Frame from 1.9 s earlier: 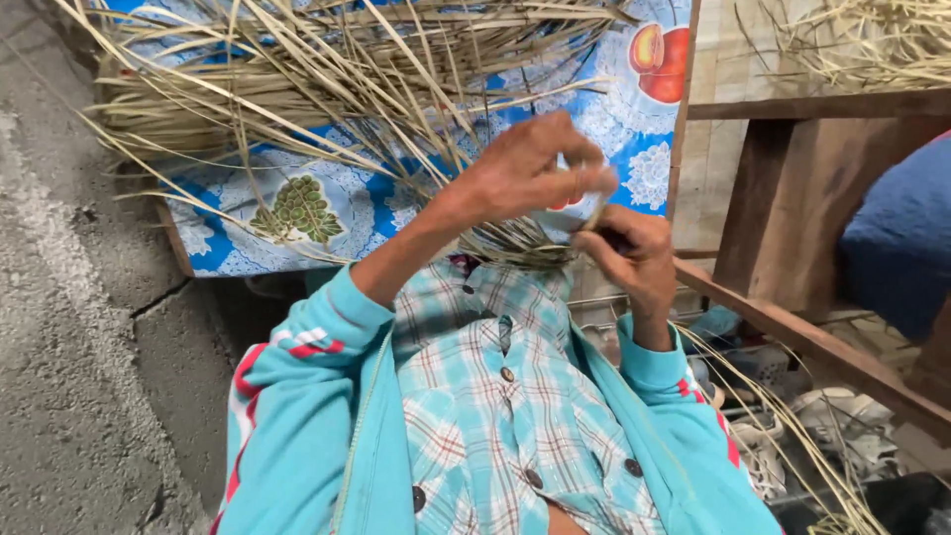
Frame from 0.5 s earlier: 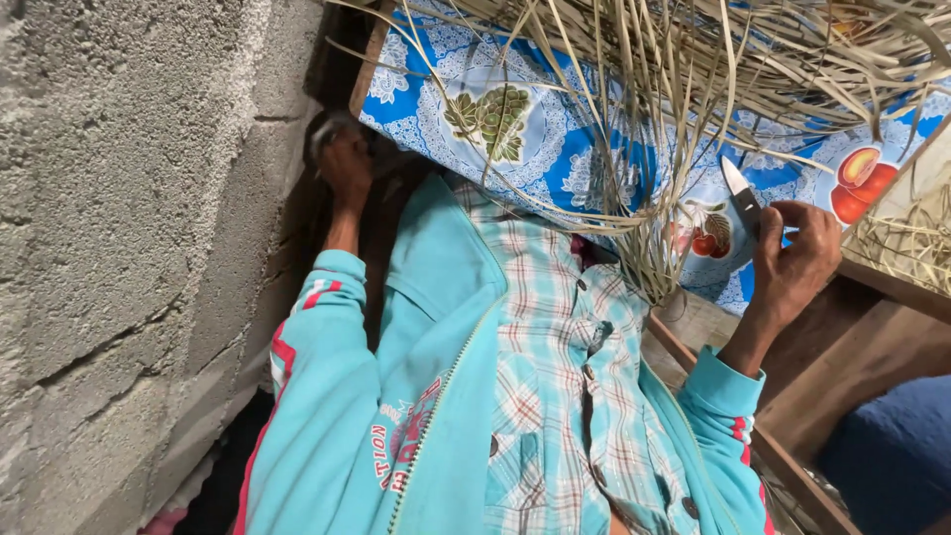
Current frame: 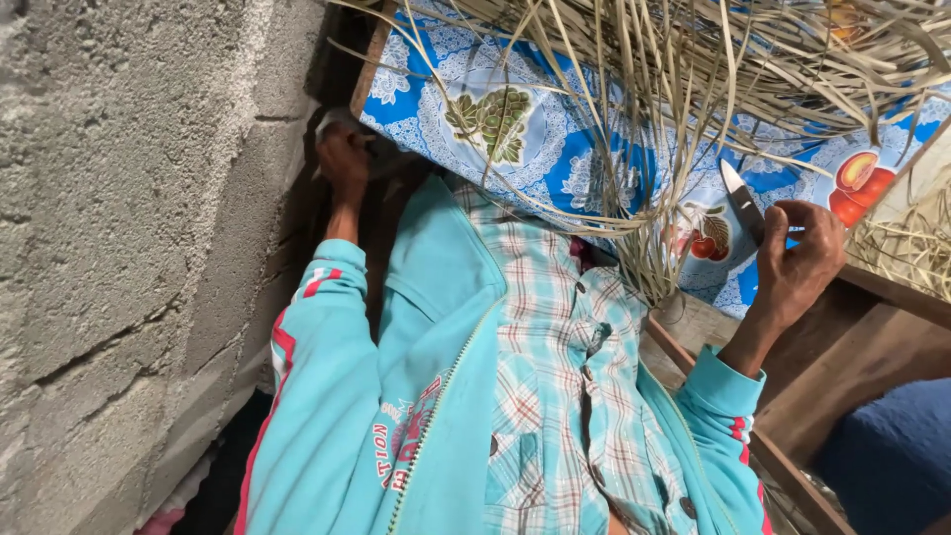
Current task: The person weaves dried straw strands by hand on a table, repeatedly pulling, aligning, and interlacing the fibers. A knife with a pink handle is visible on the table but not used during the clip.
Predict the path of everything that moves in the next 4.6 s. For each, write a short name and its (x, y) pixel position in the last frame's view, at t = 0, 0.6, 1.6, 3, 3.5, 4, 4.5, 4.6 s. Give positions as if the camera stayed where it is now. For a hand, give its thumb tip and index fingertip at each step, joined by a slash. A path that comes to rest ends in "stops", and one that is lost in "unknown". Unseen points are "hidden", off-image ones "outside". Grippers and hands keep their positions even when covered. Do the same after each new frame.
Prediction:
knife with pink handle: (747, 208) (824, 239) stops
single straw strand: hidden (775, 168) (823, 268) (845, 411) (660, 317) (418, 194) (701, 266) (698, 270)
left hand: (352, 144)/(358, 138) (479, 184)/(451, 197) (753, 143)/(762, 147) (769, 338)/(735, 332) unknown
right hand: (777, 204)/(775, 211) (830, 194)/(825, 195) (916, 422)/(926, 420) (909, 468)/(850, 457) unknown

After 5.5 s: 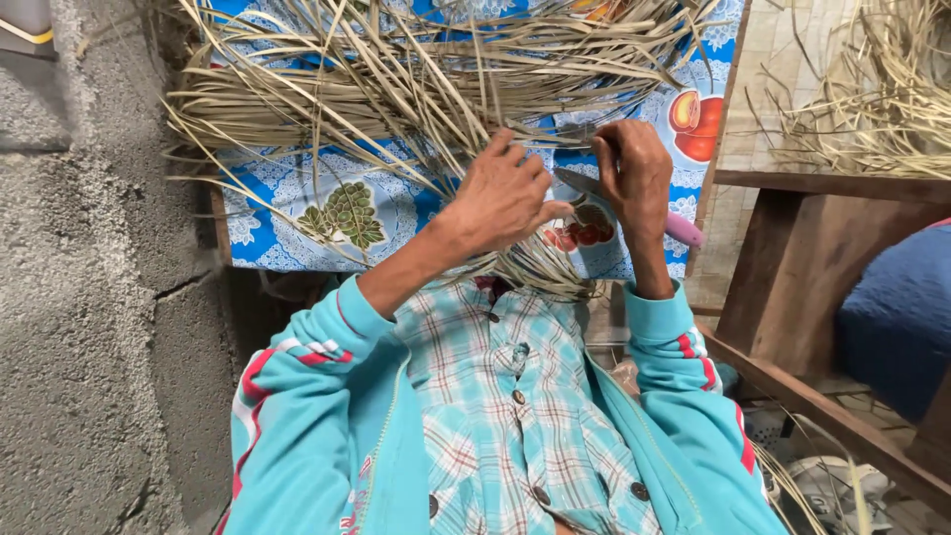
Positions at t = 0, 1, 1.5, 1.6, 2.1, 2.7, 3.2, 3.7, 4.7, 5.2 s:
single straw strand: hidden hidden hidden hidden hidden (525, 100) (630, 152) (552, 174) (566, 213) (556, 216)
left hand: (575, 206)/(533, 190) (440, 119)/(397, 109) (503, 143)/(473, 124) (514, 148)/(492, 132) (417, 90)/(371, 94) (561, 179)/(553, 168) (468, 103)/(483, 95) (547, 163)/(573, 161) (408, 274)/(422, 283) (408, 280)/(426, 284)
right hand: (595, 136)/(598, 139) (714, 89)/(711, 90) (553, 150)/(573, 151) (561, 146)/(569, 148) (590, 138)/(586, 130) (546, 116)/(554, 112) (789, 202)/(807, 197) (599, 177)/(561, 181) (719, 99)/(716, 111) (704, 101)/(707, 110)

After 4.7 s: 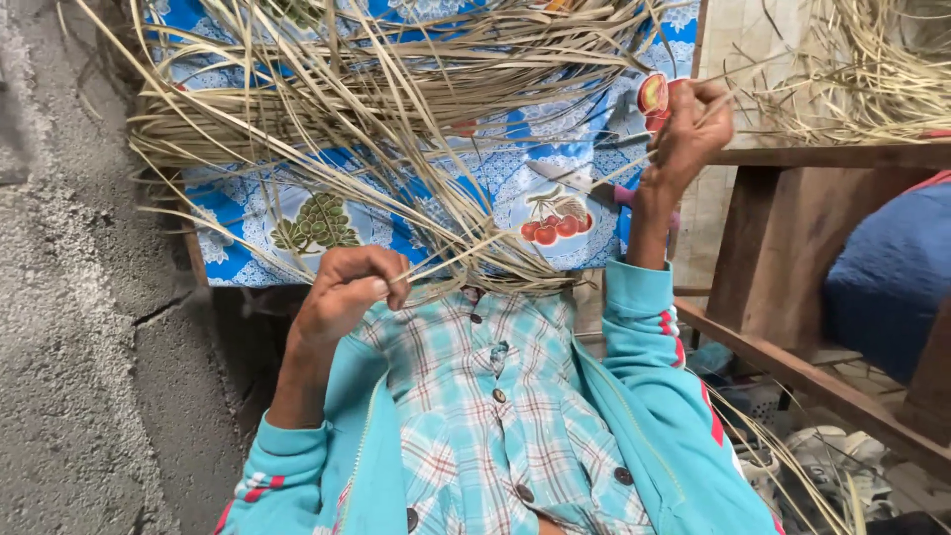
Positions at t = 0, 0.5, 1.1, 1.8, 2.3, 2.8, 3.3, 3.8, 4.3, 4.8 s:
partly woven straw piece: (483, 256) (483, 256) (483, 256) (483, 256) (483, 256) (483, 256) (479, 260) (476, 260) (463, 256) (455, 251)
single straw strand: (542, 208) (533, 212) (535, 190) (543, 196) (553, 257) (503, 278) (347, 237) hidden hidden hidden
left hand: (385, 282)/(400, 290) (384, 289)/(404, 291) (359, 303)/(392, 280) (325, 254)/(336, 256) (501, 258)/(517, 253) (496, 284)/(503, 275) (308, 196)/(203, 184) (459, 249)/(456, 254) (448, 241)/(445, 253) (447, 244)/(447, 251)
right hand: (689, 82)/(686, 94) (674, 85)/(677, 93) (689, 86)/(691, 90) (768, 84)/(767, 88) (525, 221)/(552, 166) (496, 249)/(498, 245) (508, 240)/(515, 239) (484, 224)/(490, 222) (473, 218)/(481, 218) (465, 233)/(452, 228)

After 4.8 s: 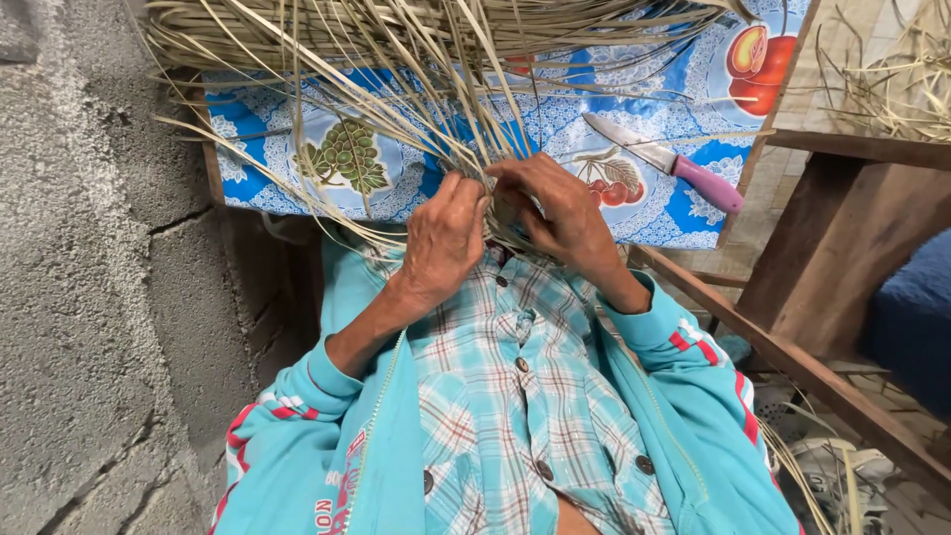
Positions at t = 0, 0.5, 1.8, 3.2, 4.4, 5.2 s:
partly woven straw piece: (496, 213) (495, 217) (507, 218) (540, 227) (545, 230) (527, 228)
left hand: (482, 199)/(480, 206) (484, 201)/(491, 202) (492, 198)/(497, 204) (514, 215)/(514, 217) (517, 200)/(506, 217) (507, 207)/(502, 221)
right hand: (506, 190)/(492, 182) (498, 221)/(500, 216) (501, 238)/(508, 238) (560, 215)/(566, 209) (569, 189)/(565, 186) (521, 228)/(527, 224)

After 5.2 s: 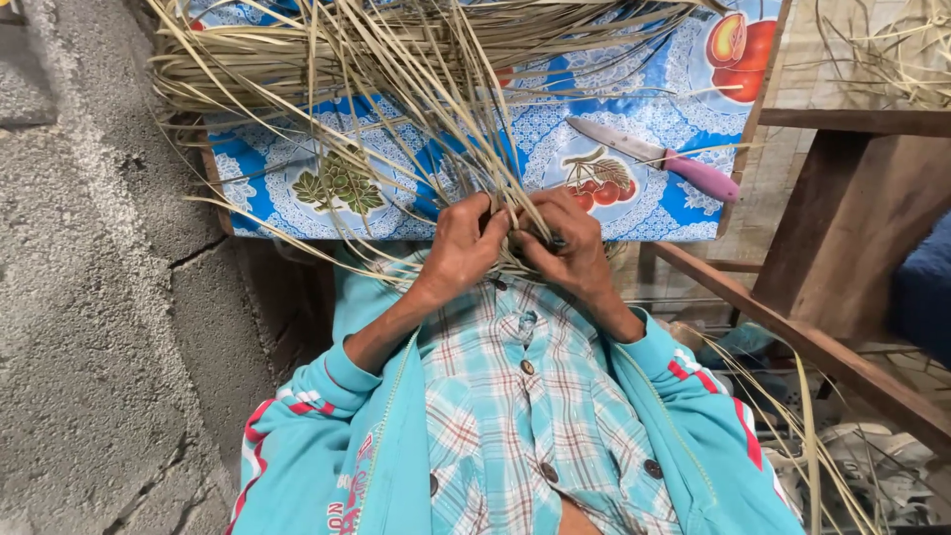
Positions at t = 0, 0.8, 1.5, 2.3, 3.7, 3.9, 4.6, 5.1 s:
partly woven straw piece: (513, 235) (526, 236) (540, 236) (532, 237) (550, 222) (550, 211) (515, 191) (504, 208)
left hand: (499, 214)/(496, 228) (519, 219)/(507, 232) (521, 222)/(511, 228) (520, 209)/(508, 225) (534, 178)/(532, 198) (538, 179)/(528, 187) (507, 107)/(509, 117) outside
right hand: (512, 235)/(518, 230) (519, 236)/(519, 239) (554, 226)/(555, 222) (538, 244)/(545, 238) (557, 188)/(583, 193) (563, 208)/(573, 201) (522, 240)/(528, 169) (534, 231)/(532, 190)

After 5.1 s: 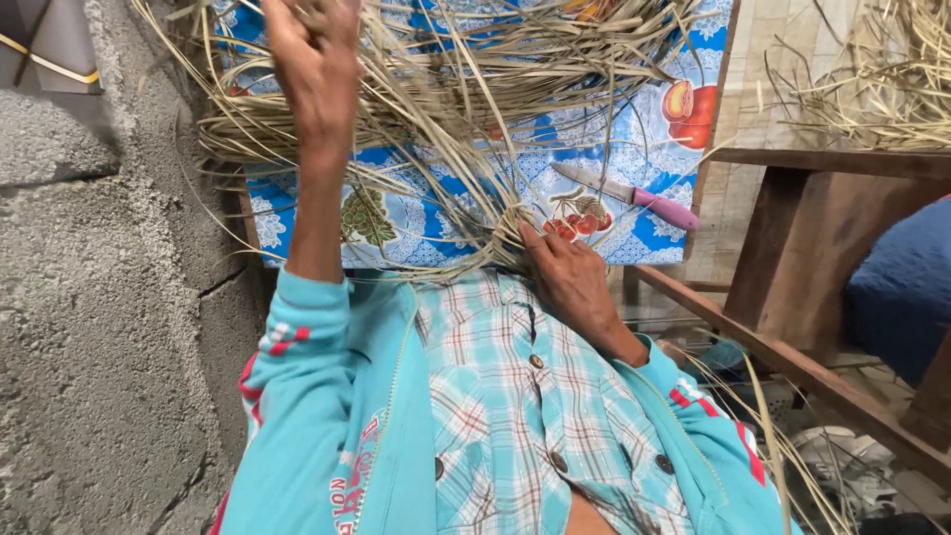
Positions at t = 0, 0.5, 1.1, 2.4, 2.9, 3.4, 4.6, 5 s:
partly woven straw piece: (502, 238) (495, 237) (505, 243) (517, 245) (515, 245) (517, 243) (533, 254) (523, 249)
left hand: outside (487, 225)/(484, 231) (491, 218)/(490, 222) (501, 223)/(502, 226) (502, 221)/(502, 226) (504, 223)/(505, 230) (502, 221)/(501, 233) (527, 207)/(504, 222)
right hand: (527, 256)/(524, 222) (498, 229)/(493, 216) (510, 237)/(517, 233) (526, 238)/(528, 244) (523, 241)/(523, 237) (522, 241)/(522, 239) (555, 207)/(550, 208) (512, 271)/(515, 237)

